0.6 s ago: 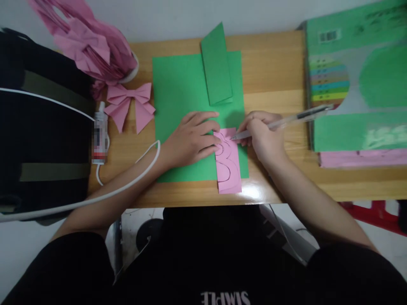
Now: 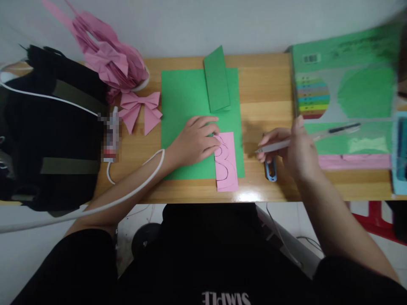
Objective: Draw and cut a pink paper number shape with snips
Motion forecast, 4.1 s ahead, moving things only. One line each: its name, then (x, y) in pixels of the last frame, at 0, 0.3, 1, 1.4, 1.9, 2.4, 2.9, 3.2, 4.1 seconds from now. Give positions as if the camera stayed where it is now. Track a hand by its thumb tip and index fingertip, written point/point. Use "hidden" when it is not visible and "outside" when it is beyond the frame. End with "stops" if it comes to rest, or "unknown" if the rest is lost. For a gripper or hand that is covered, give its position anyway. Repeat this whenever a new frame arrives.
clear plastic pen: (307, 140) (323, 146) (266, 144) (264, 144) (265, 145) (266, 145) (268, 145) stops
left hand: (218, 146)/(214, 148) (217, 147)/(215, 148) (220, 156)/(217, 147) stops
right hand: (298, 109)/(263, 144) (313, 118)/(270, 146) (238, 133)/(233, 140) (238, 137)/(232, 144) (238, 138)/(231, 144) (238, 139)/(233, 145) (240, 139)/(234, 145) (241, 138)/(235, 146) (240, 139)/(238, 147)

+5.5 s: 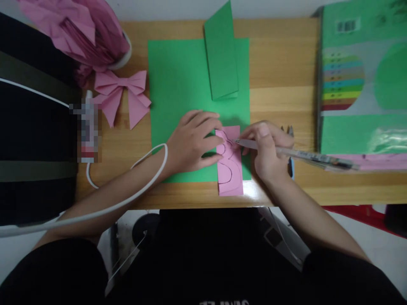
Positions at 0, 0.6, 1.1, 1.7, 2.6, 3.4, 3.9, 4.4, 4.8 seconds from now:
clear plastic pen: (291, 153) (296, 151) (285, 148) (286, 150) (288, 149) (290, 149) (294, 148) stops
left hand: (223, 156)/(221, 144) (224, 155)/(225, 148) (224, 154)/(225, 147) (224, 154)/(225, 148) stops
right hand: (258, 124)/(240, 143) (255, 127)/(244, 143) (250, 138)/(242, 146) stops

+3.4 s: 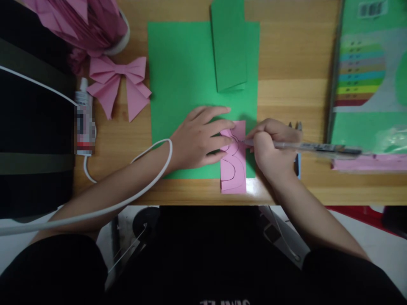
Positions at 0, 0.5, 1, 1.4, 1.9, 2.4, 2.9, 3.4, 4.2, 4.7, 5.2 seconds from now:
clear plastic pen: (300, 147) (304, 146) (304, 148) (304, 148) (299, 148) (296, 148) (307, 148) (319, 146) (301, 155) (298, 156) (304, 158)
right hand: (257, 135)/(250, 145) (257, 134)/(250, 144) (258, 135)/(249, 144) (257, 135)/(250, 145) (258, 136)/(250, 146) (258, 135)/(248, 146) (263, 133)/(252, 139) (274, 112)/(260, 134) (259, 139)/(248, 142) (257, 138)/(245, 141) (258, 141)/(247, 145)

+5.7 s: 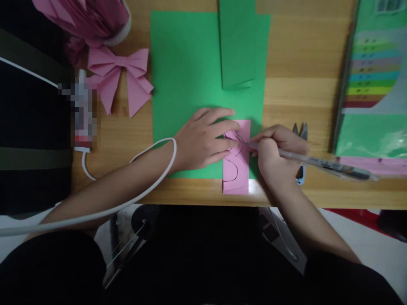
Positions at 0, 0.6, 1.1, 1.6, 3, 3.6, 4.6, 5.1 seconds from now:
clear plastic pen: (309, 160) (308, 161) (311, 160) (316, 161) (300, 176) (305, 178) (304, 179) (307, 180)
right hand: (262, 140)/(251, 145) (263, 140)/(251, 145) (262, 142)/(252, 149) (264, 142)/(253, 150) (262, 149)/(248, 149) (261, 151)/(247, 151) stops

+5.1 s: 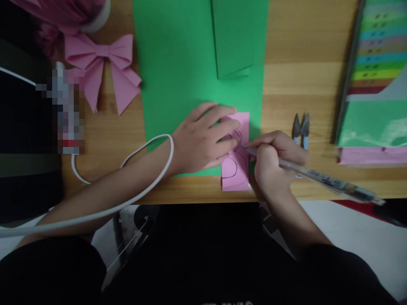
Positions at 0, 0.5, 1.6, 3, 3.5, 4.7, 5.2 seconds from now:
clear plastic pen: (310, 175) (309, 174) (311, 174) (312, 173) (320, 177) (305, 169) (306, 169)

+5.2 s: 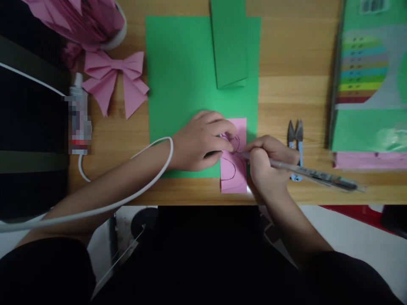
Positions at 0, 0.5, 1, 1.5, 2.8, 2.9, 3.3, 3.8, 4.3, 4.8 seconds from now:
left hand: (222, 151)/(230, 153) (209, 153)/(230, 154) (208, 153)/(229, 153) (215, 153)/(229, 152) (222, 148)/(231, 152) stops

